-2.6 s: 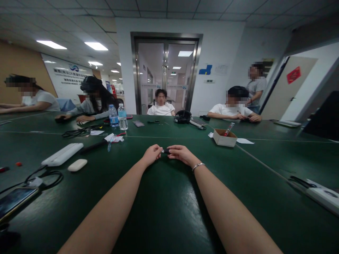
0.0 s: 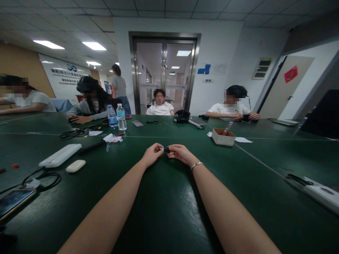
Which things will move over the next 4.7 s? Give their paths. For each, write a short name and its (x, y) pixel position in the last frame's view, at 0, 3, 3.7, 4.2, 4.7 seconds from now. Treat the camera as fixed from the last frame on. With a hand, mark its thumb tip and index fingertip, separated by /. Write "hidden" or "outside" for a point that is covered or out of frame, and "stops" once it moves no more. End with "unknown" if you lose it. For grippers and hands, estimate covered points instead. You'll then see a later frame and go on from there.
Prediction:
left hand: (164, 151)/(163, 149) (180, 153)/(185, 152) (163, 149)/(164, 147) (165, 149)/(165, 146) (162, 147)/(163, 145)

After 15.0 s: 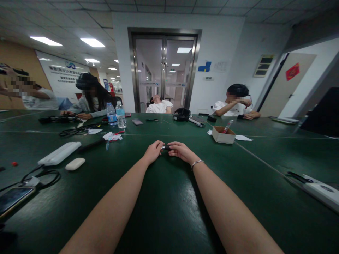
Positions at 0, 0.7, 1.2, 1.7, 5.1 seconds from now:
left hand: (163, 144)/(165, 146) (164, 147)/(165, 144) (163, 144)/(165, 146) (162, 147)/(164, 144) (168, 150)/(169, 149)

